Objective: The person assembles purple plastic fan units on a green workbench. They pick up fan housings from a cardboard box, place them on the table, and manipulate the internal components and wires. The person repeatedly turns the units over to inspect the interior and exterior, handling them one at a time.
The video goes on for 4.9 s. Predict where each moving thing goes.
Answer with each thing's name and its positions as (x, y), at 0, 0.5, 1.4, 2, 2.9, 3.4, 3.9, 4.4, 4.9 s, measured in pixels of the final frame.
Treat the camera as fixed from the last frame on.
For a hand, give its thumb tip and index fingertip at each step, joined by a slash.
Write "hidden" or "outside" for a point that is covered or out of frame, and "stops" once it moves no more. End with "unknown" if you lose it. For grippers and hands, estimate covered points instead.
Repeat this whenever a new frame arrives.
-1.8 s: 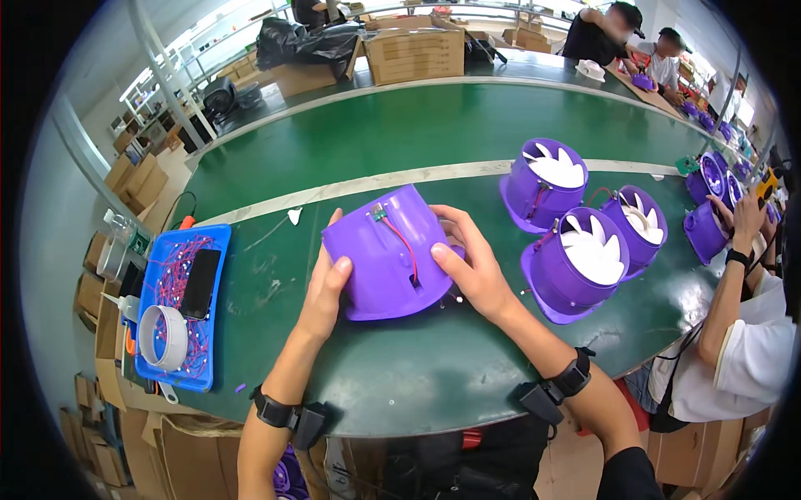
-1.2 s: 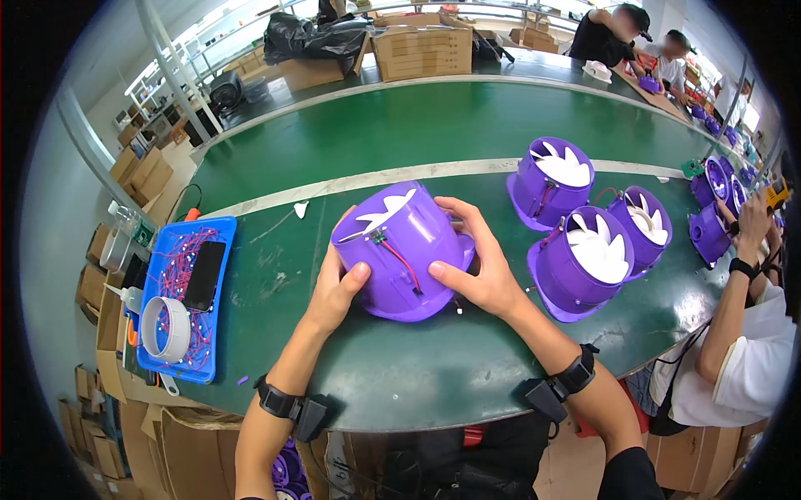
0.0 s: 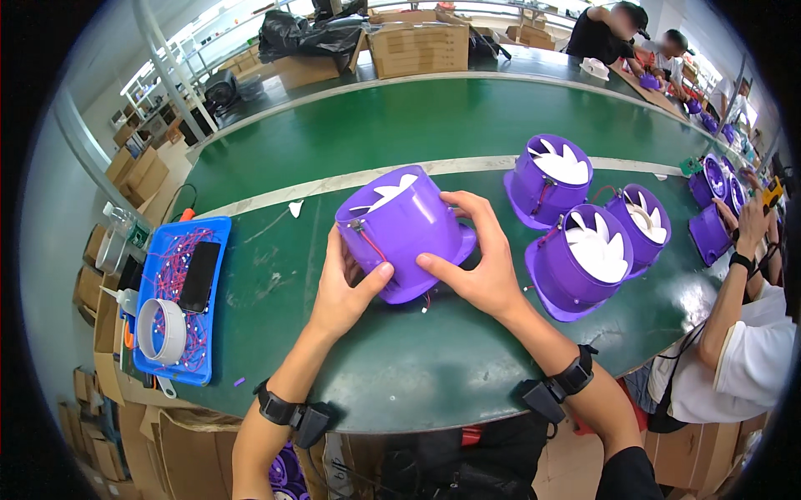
purple fan housing with white blades: (402, 234) (384, 235) (391, 247) (393, 245) (377, 227) (391, 243) (402, 239) (402, 241) (387, 230)
left hand: (390, 264)/(357, 211) (333, 247)/(347, 221) (381, 279)/(352, 211) (355, 259)/(354, 214) (299, 247)/(348, 221) (391, 286)/(317, 202) (347, 266)/(363, 221) (334, 264)/(365, 227) (375, 256)/(330, 205)
right hand: (424, 258)/(447, 198) (450, 239)/(450, 199) (421, 274)/(440, 194) (424, 276)/(438, 193) (438, 276)/(432, 194) (411, 283)/(438, 194) (464, 221)/(426, 231) (467, 218)/(428, 226) (432, 267)/(440, 196)

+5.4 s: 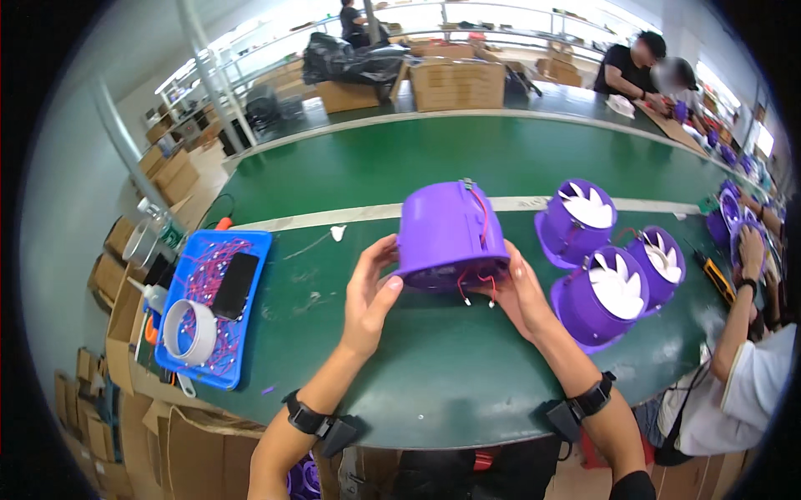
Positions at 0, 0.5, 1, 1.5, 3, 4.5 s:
purple fan housing with white blades: (452, 236) (450, 239) (436, 273) (459, 268) (468, 265) (457, 274)
left hand: (399, 280)/(389, 236) (383, 266)/(395, 239) (425, 305)/(397, 241) (416, 291)/(398, 241) (396, 270)/(398, 269) (380, 264)/(378, 240)
right hand: (509, 254)/(480, 238) (514, 248)/(478, 240) (479, 302)/(479, 229) (499, 277)/(493, 232) (527, 251)/(493, 242) (500, 266)/(488, 235)

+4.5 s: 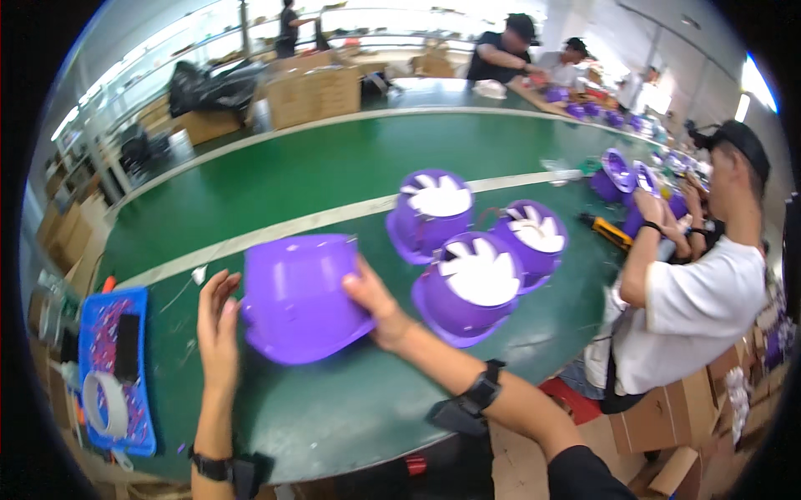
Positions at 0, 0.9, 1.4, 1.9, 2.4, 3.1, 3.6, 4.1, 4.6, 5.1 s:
purple fan housing with white blades: (304, 297) (271, 292) (291, 278) (289, 286) (276, 299) (269, 311) (279, 311) (271, 313) stops
left hand: (230, 303)/(228, 277) (285, 344)/(202, 280) (217, 325)/(215, 278) (211, 336)/(252, 298) (207, 329)/(243, 301) (203, 325)/(238, 303) unknown
right hand: (340, 281)/(333, 249) (287, 339)/(318, 236) (350, 252)/(311, 253) (348, 250)/(290, 273) (329, 259)/(291, 274) (316, 270)/(289, 273) stops

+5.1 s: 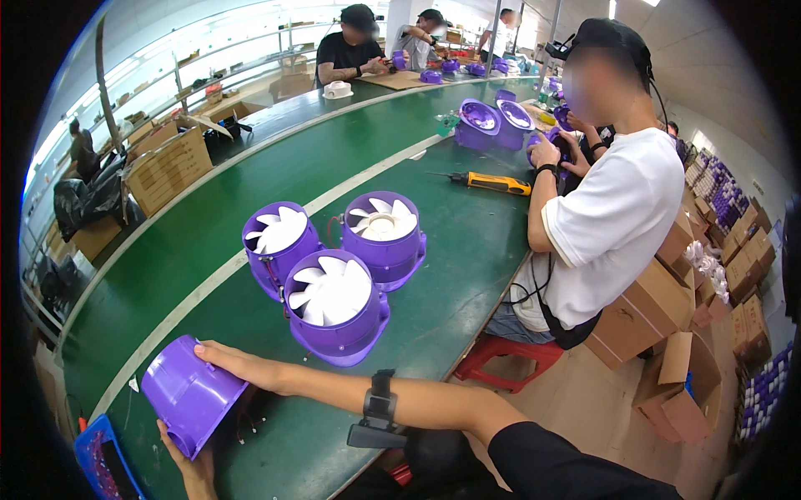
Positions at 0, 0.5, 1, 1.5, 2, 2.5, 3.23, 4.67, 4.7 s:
purple fan housing with white blades: (192, 394) (192, 395) (195, 395) (217, 376) (203, 375) (201, 379) stops
left hand: (155, 425)/(175, 397) (154, 426)/(173, 397) (156, 426)/(173, 396) (181, 404)/(187, 374) (219, 405)/(144, 366) (208, 405)/(149, 363) (179, 407)/(147, 378) (167, 423)/(173, 391) (168, 424)/(172, 390)
right hand: (199, 348)/(188, 356) (198, 347)/(188, 358) (200, 347)/(190, 357) (226, 328)/(218, 340) (229, 377)/(220, 314) (219, 390)/(209, 313) (207, 362)/(204, 321) (205, 339)/(196, 344) (205, 339)/(196, 345)

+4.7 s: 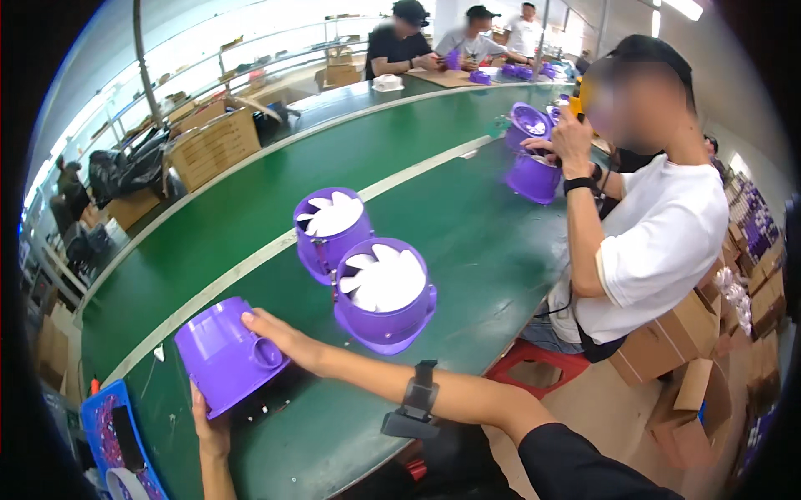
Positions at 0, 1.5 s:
purple fan housing with white blades: (230, 355) (259, 358)
left hand: (191, 395)/(200, 362) (203, 414)/(197, 340)
right hand: (246, 315)/(233, 320) (268, 303)/(257, 310)

